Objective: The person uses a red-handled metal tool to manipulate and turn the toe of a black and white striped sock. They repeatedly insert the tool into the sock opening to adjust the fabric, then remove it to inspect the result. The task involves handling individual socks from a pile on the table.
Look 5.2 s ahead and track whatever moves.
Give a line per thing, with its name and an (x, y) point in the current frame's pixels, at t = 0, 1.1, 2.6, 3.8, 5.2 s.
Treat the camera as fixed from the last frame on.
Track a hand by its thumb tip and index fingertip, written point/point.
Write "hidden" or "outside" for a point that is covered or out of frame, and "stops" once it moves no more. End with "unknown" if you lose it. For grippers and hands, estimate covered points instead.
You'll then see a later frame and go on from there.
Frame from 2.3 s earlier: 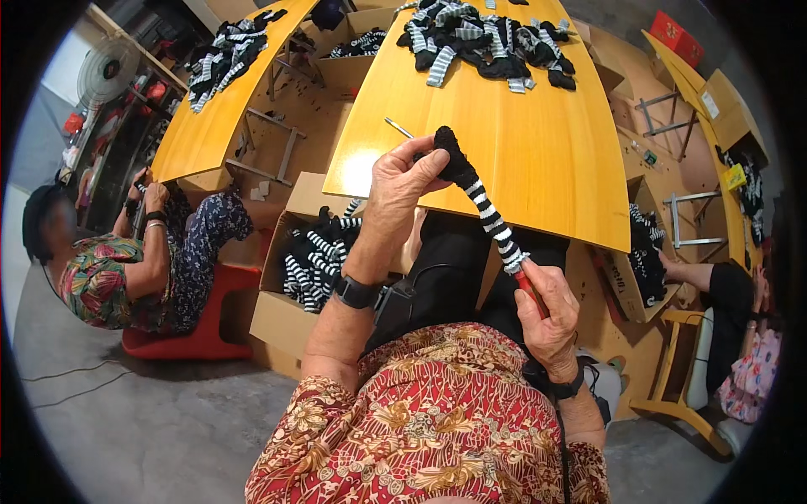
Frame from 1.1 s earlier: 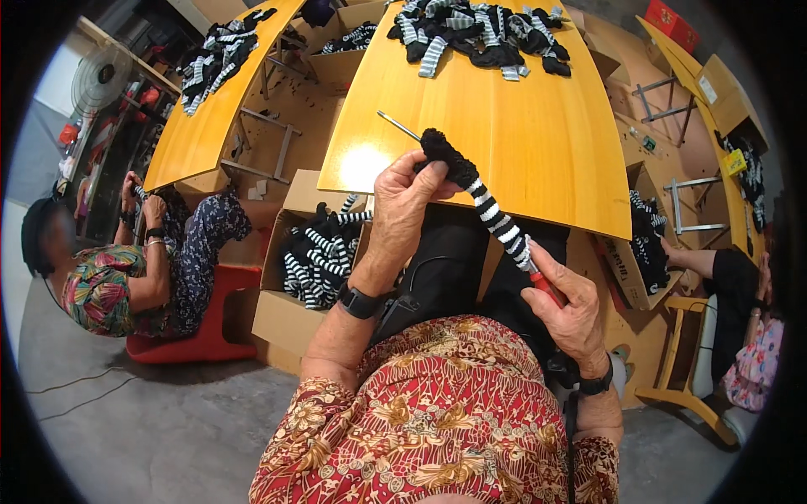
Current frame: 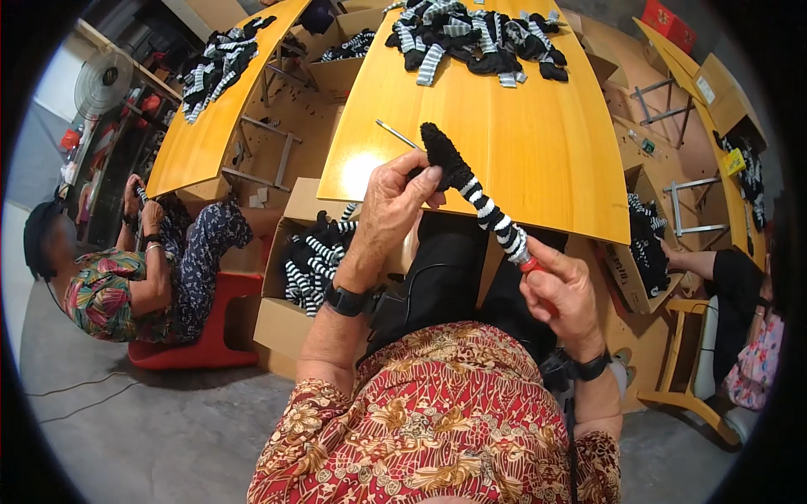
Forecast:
red-handled screwdriver: (514, 249) (496, 248) (500, 239) (484, 226) (477, 165)
black and white striped sock: (473, 192) (467, 184) (468, 175) (430, 166) (455, 151)
left hand: (441, 171)/(446, 177) (447, 163)/(448, 169) (441, 138)/(441, 144) (389, 126)/(394, 120) (458, 150)/(464, 141)
right hand: (534, 276)/(524, 237) (506, 281)/(507, 243) (510, 272)/(510, 236) (510, 265)/(502, 238) (483, 119)/(475, 124)

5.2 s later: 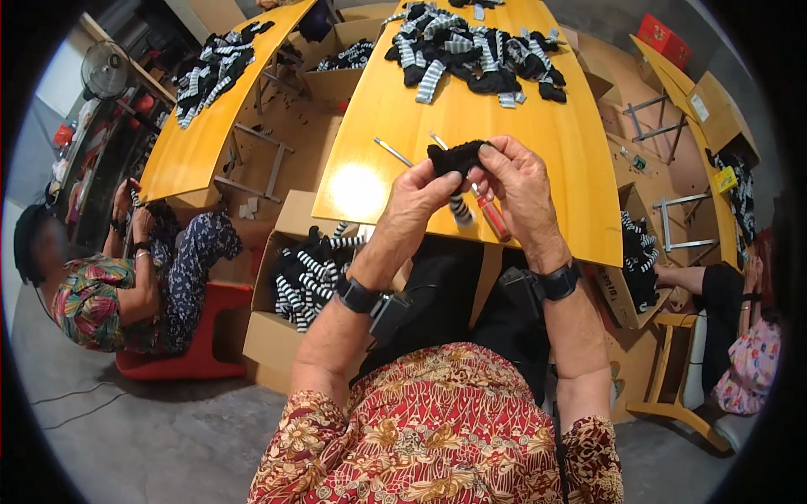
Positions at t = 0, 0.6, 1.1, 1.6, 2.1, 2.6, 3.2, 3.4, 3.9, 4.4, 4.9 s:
black and white striped sock: (456, 176) (473, 186) (295, 243) hidden hidden hidden hidden hidden hidden hidden hidden
black and white striped sock: hidden hidden hidden hidden (492, 70) (502, 55) (512, 175) (524, 204) (538, 213) (540, 210) (539, 217)
left hand: (459, 176)/(464, 166) (455, 232)/(460, 245) (296, 253)/(297, 239) (304, 287)/(289, 277) (303, 283)/(296, 271) (309, 246)/(305, 233) (468, 222)/(472, 217) (498, 223)/(502, 221) (508, 210)/(530, 224) (522, 244)/(519, 230) (512, 243)/(514, 235)
right hand: (486, 145)/(478, 150) (495, 142)/(498, 146) (494, 137)/(497, 147) (555, 78)/(553, 78) (495, 99)/(490, 93) (520, 47)/(519, 47) (546, 137)/(532, 125) (569, 174)/(572, 152) (524, 254)/(532, 243) (533, 244)/(530, 242) (527, 246)/(527, 249)

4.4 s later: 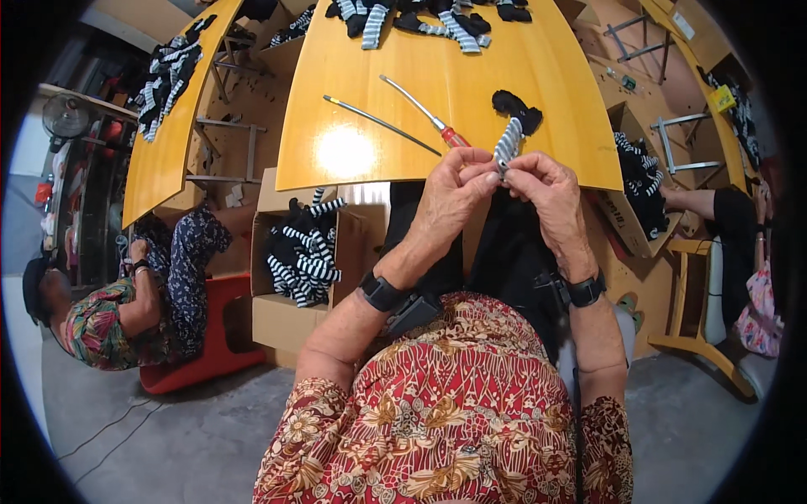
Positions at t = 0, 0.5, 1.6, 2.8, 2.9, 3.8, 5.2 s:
black and white striped sock: (512, 132) (514, 141) (511, 164) (517, 170) (513, 169) (514, 175) (523, 178)
left hand: (496, 174)/(493, 158) (488, 175)/(490, 166) (511, 184)/(514, 182) (515, 197)/(512, 188) (513, 193)/(508, 181) (504, 200)/(504, 198) (510, 186)/(505, 186)
right hand: (511, 172)/(508, 171) (506, 176)/(506, 178) (529, 188)/(525, 187) (530, 190)/(527, 190) (523, 193)/(522, 192) (527, 202)/(524, 194) (531, 190)/(527, 186)

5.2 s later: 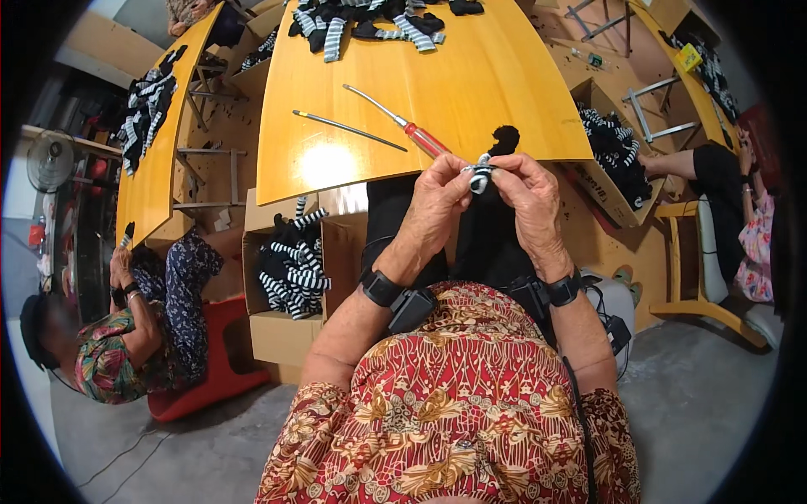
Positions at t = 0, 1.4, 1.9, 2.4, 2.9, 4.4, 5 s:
black and white striped sock: (487, 161) (464, 165) (468, 166) (480, 167) (468, 166) (465, 166) (459, 163)
left hand: (475, 171)/(471, 172) (452, 164)/(453, 166) (464, 166)/(459, 167) (472, 173)/(473, 166) (456, 164)/(458, 162) (464, 166)/(459, 169) (448, 161)/(448, 160)
right hand: (497, 171)/(492, 168) (482, 178)/(481, 177) (482, 173)/(483, 169) (491, 162)/(487, 163) (480, 162)/(479, 162) (485, 169)/(486, 166) (477, 166)/(480, 168)

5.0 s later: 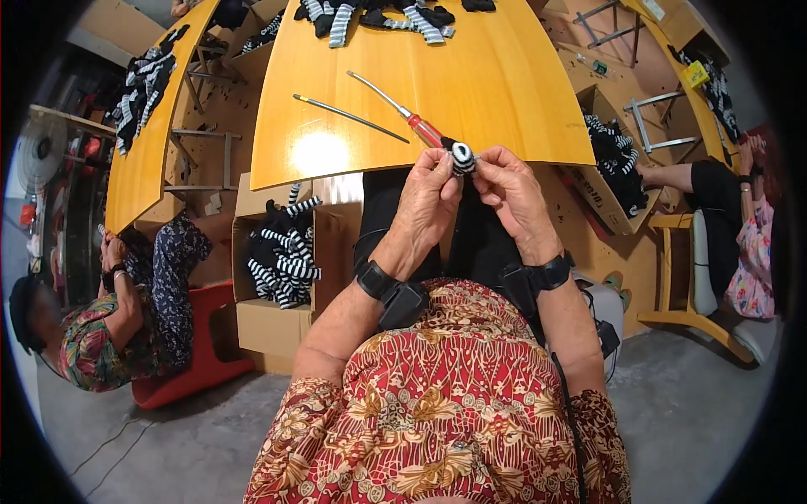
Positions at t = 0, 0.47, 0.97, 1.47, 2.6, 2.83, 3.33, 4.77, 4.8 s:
black and white striped sock: (460, 156) (469, 163) (465, 163) (464, 168) (466, 172) (483, 164) (460, 160) (471, 182) (469, 183)
left hand: (449, 153)/(449, 152) (458, 156)/(455, 154) (459, 156)/(457, 154) (459, 157)/(454, 151) (447, 170)/(451, 160) (467, 183)/(467, 157) (445, 160)/(440, 158) (461, 188)/(461, 183) (462, 191)/(462, 185)
right hand: (478, 161)/(481, 163) (482, 159)/(479, 161) (483, 153)/(483, 159) (483, 165)/(483, 168) (468, 159)/(470, 144) (489, 136)/(485, 140) (481, 168)/(486, 146) (473, 180)/(474, 171) (473, 182)/(473, 171)

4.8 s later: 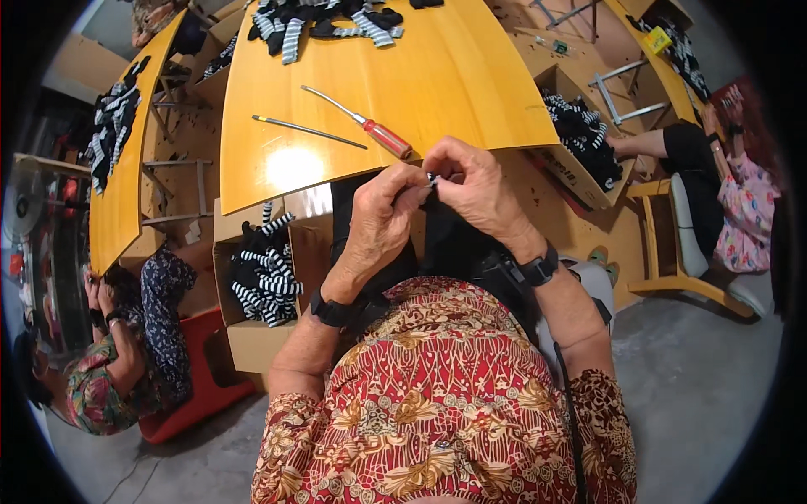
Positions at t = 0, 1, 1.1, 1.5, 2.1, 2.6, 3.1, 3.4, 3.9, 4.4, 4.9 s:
red-handled screwdriver: (358, 118) (358, 118) (358, 118) (358, 118) (359, 120) (379, 233) (397, 225) (394, 220) (387, 202) (378, 188) (359, 191)
black and white striped sock: (431, 181) (417, 189) (416, 171) (386, 196) (319, 193) (297, 172) (303, 171) (302, 164) (298, 150) (296, 124) (292, 148)
left hand: (424, 190)/(424, 185) (420, 197)/(417, 193) (410, 191)/(401, 179) (375, 163)/(396, 153) (288, 165)/(306, 155) (265, 159)/(281, 147) (271, 156)/(286, 143) (268, 152)/(278, 142) (274, 131)/(294, 113) (324, 139)/(364, 152) (222, 123)/(256, 101)
right hand: (435, 180)/(434, 169) (424, 188)/(420, 174) (431, 182)/(426, 165) (395, 206)/(391, 202) (383, 136)/(368, 112) (424, 250)/(394, 227) (439, 247)/(415, 220) (437, 245)/(415, 219) (436, 235)/(414, 210) (417, 226)/(395, 200) (419, 238)/(397, 194)

